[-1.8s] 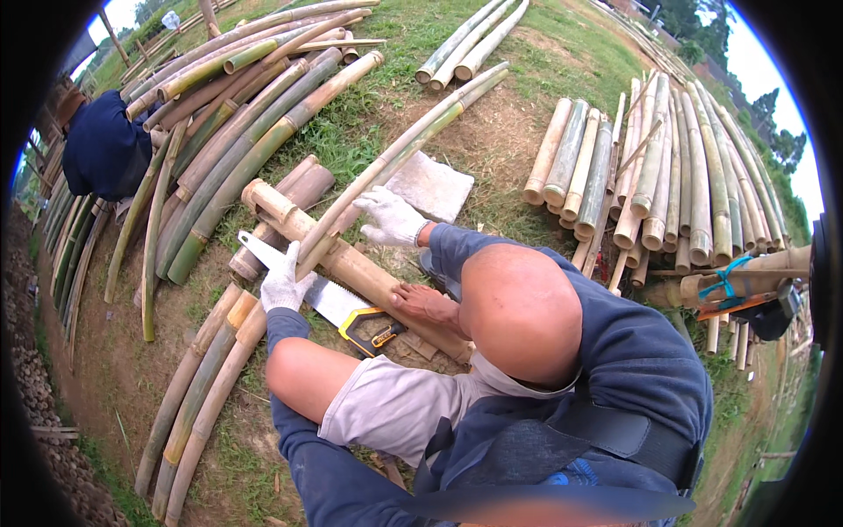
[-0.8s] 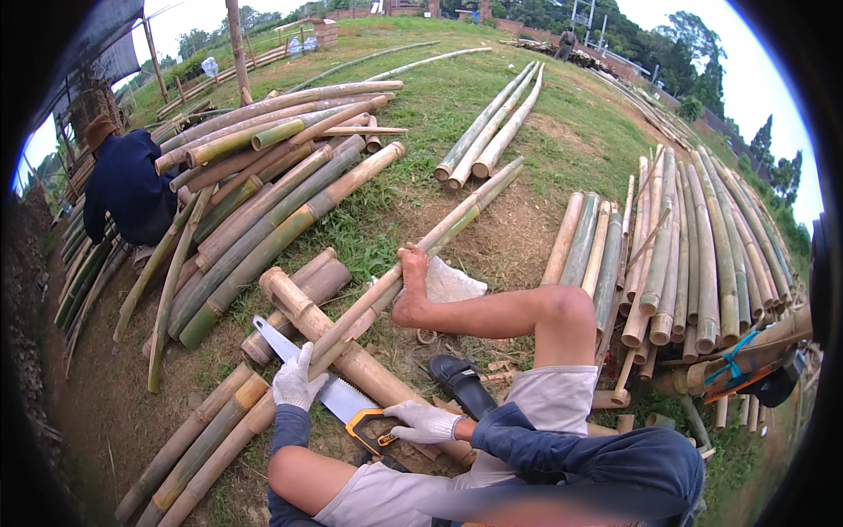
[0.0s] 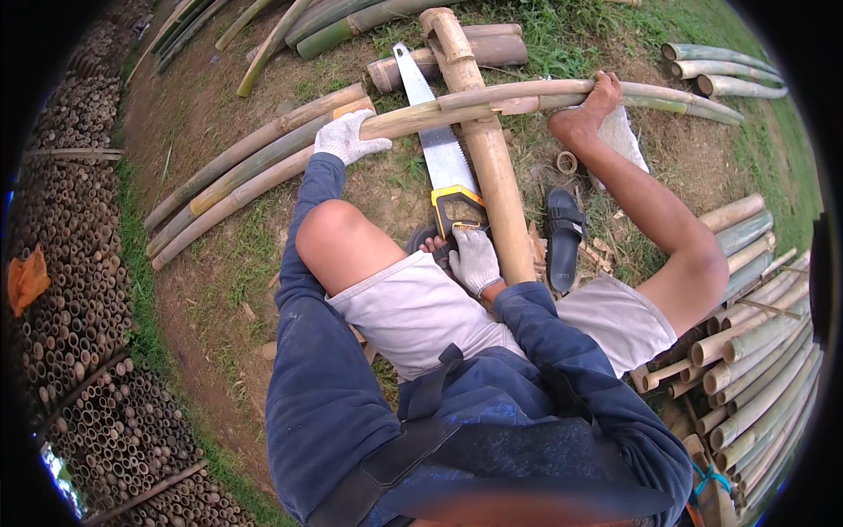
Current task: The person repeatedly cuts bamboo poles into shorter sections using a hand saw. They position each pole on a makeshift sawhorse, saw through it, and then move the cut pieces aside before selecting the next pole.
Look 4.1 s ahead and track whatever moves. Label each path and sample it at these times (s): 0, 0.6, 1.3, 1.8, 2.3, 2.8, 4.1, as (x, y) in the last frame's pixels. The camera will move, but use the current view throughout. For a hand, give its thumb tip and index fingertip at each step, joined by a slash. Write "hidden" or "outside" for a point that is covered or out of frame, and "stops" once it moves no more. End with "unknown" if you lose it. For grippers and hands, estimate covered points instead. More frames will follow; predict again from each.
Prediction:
hand saw with yellow and black handle: (447, 161) (443, 169) (469, 239) (459, 183) (446, 152) (462, 168) (444, 113)
left hand: (389, 145)/(370, 114) (288, 145)/(298, 148) (241, 107)/(241, 101) (423, 142)/(413, 101) (422, 137)/(410, 104) stops
right hand: (455, 251)/(457, 229) (451, 242)/(452, 234) (518, 347)/(518, 317) (448, 219)/(460, 201) (440, 195)/(456, 175) (464, 233)/(482, 203) (443, 155)/(460, 133)

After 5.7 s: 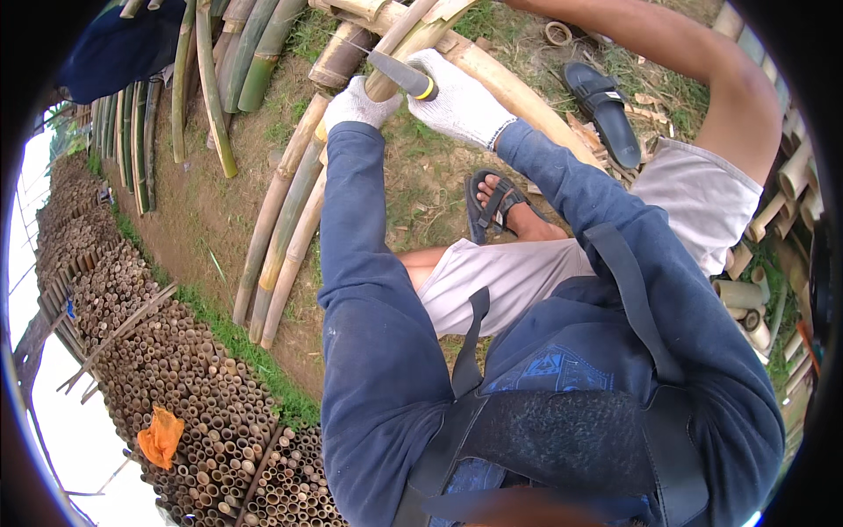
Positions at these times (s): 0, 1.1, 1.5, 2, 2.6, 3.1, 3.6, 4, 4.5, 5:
hand saw with yellow and black handle: (393, 69) (421, 89) (503, 144) (489, 133) (502, 140) (452, 106) (427, 89) (459, 102) (504, 139) (526, 161)
green bamboo pole with yellowish end: (441, 16) (450, 6) (459, 2) (460, 0) (451, 6) (446, 11) (432, 27) (442, 19) stops
right hand: (405, 103)/(406, 69) (441, 125)/(432, 85) (574, 231)/(567, 188) (553, 215)/(550, 173) (566, 226)/(561, 186) (495, 165)/(487, 123) (462, 139)/(457, 101) (501, 155)/(491, 113) (572, 219)/(562, 183) (590, 244)/(584, 207)

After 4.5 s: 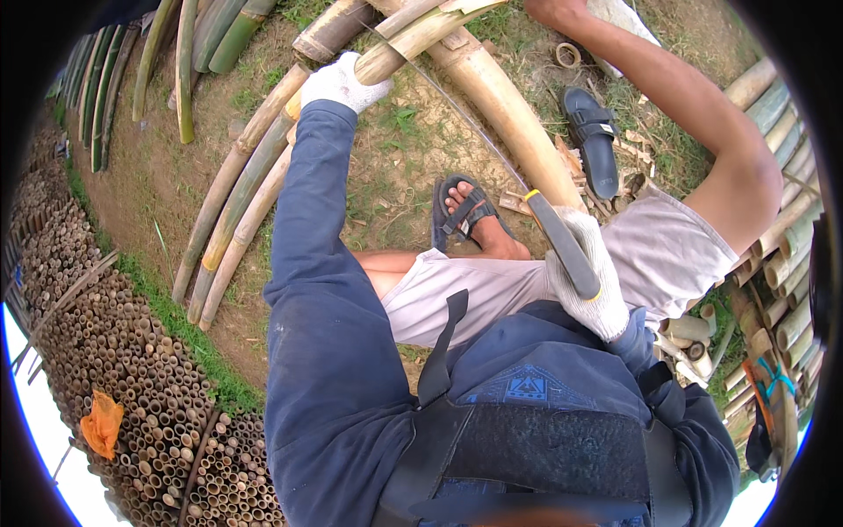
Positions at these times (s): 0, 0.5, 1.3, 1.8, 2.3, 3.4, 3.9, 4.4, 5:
hand saw with yellow and black handle: (501, 158) (519, 185) (448, 101) (490, 151) (506, 168) (479, 141) (449, 112) (410, 83) (438, 92)
green bamboo pole with yellowish end: (458, 12) (457, 12) (448, 15) (438, 21) outside outside outside outside outside
left hand: (388, 84)/(357, 63) (388, 84)/(355, 60) (385, 83)/(354, 62) (384, 84)/(353, 62) (384, 81)/(353, 61) (392, 74)/(364, 45) (390, 75)/(361, 47) (384, 80)/(356, 49) (397, 36)/(391, 39)
right hand: (552, 251)/(552, 216) (564, 278)/(569, 244) (470, 155)/(472, 117) (524, 215)/(526, 176) (548, 250)/(552, 217) (511, 201)/(512, 165) (478, 177)/(478, 135) (436, 125)/(434, 94) (461, 150)/(444, 129)

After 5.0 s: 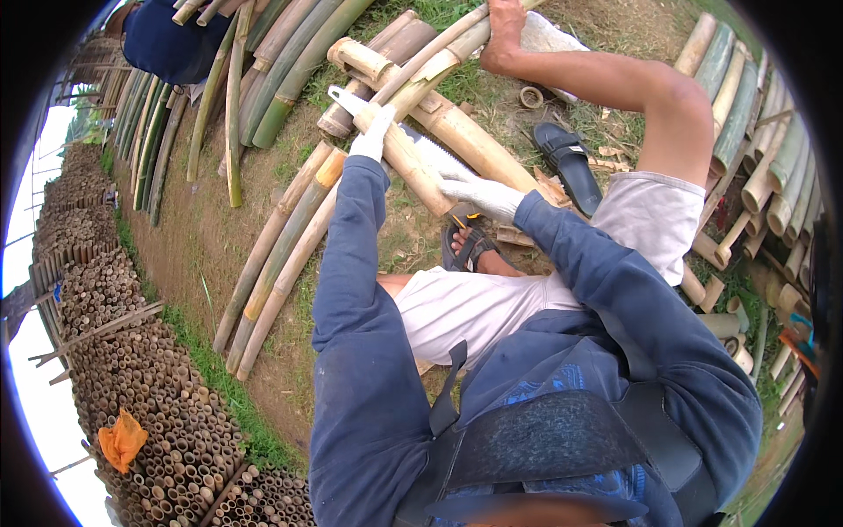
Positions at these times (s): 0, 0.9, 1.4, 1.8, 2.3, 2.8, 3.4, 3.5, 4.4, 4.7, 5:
green bamboo pole with yellowish end: (468, 46) outside (499, 24) (532, 23) (583, 39) (562, 59) (529, 96) (523, 86) (264, 180) (309, 249) (307, 260)
thin bamboo measuring strip: (454, 32) outside (490, 10) (561, 21) (623, 65) (621, 92) (625, 69) stops
short tan bamboo offcut: (411, 165) (724, 354) hidden hidden hidden hidden hidden hidden hidden hidden hidden
left hand: (388, 108)/(387, 113) (389, 92)/(354, 84) (392, 112)/(380, 104) (485, 144)/(465, 116) (492, 150)/(473, 110) (491, 155)/(460, 123) (454, 227)/(423, 192) (457, 231)/(416, 196) (316, 151)/(309, 162) (328, 206)/(339, 209) (317, 221)/(330, 222)
right hand: (443, 187)/(436, 178) (721, 358)/(714, 353) (694, 260)/(709, 255) (567, 152)/(554, 150) (599, 74)/(598, 77) (604, 101)/(622, 98) (550, 64)/(528, 70) (541, 52)/(514, 62) (493, 203)/(461, 143) (455, 166)/(437, 125) (424, 165)/(400, 119)

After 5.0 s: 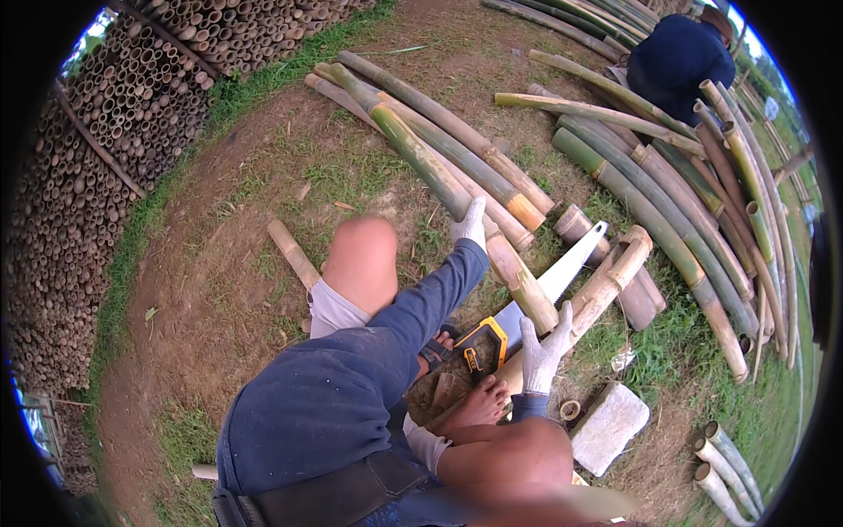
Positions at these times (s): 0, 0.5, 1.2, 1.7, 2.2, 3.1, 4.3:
green bamboo pole with yellowish end: (441, 182) (432, 130) (432, 136) hidden hidden hidden hidden
left hand: (479, 196)/(472, 204) (469, 136)/(426, 142) (486, 164)/(462, 163) (592, 200)/(588, 175) (639, 241)/(651, 229) (542, 229)/(551, 220) outside
right hand: (525, 318)/(572, 301) (494, 417)/(511, 403) (491, 416)/(510, 407) (483, 439)/(504, 436) outside outside outside/(543, 500)

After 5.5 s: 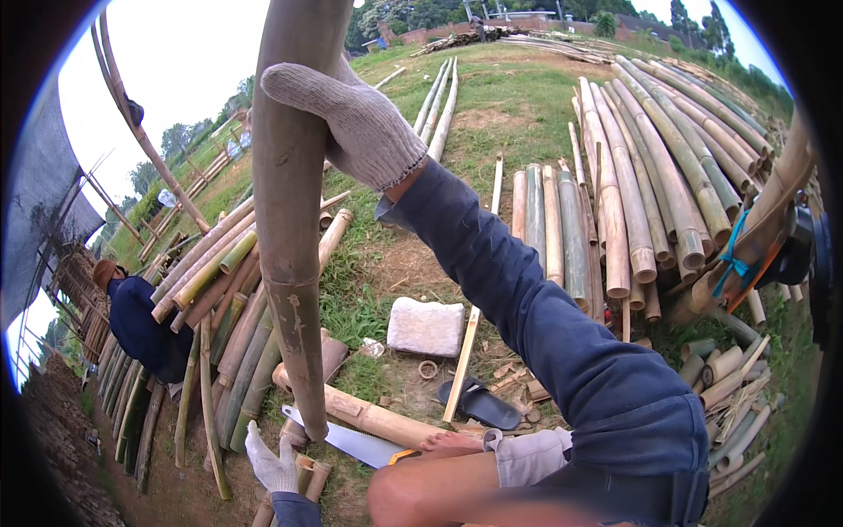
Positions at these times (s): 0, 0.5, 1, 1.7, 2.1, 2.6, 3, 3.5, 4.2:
thin bamboo measuring strip: (474, 316) (474, 316) (474, 316) (469, 304) (475, 295) (474, 297) (456, 310) (434, 328) (389, 344)
grey-green bamboo pole: (290, 184) (248, 350) (369, 338) (412, 342) (392, 336) (393, 334) (395, 333) (392, 337) (380, 371)
left hand: (284, 443)/(249, 424) (150, 526)/(137, 486) outside/(272, 517) (355, 476)/(316, 467) (367, 474)/(333, 469) (365, 468)/(331, 454) (367, 468)/(332, 456) (362, 464)/(331, 456) (342, 452)/(327, 447)
right hand: (282, 96)/(283, 70) (262, 399)/(211, 348) (396, 336)/(369, 327) (446, 310)/(450, 316) (406, 302)/(412, 298) (470, 315)/(471, 321) (441, 319)/(444, 313) (421, 344)/(432, 341) (372, 335)/(414, 319)

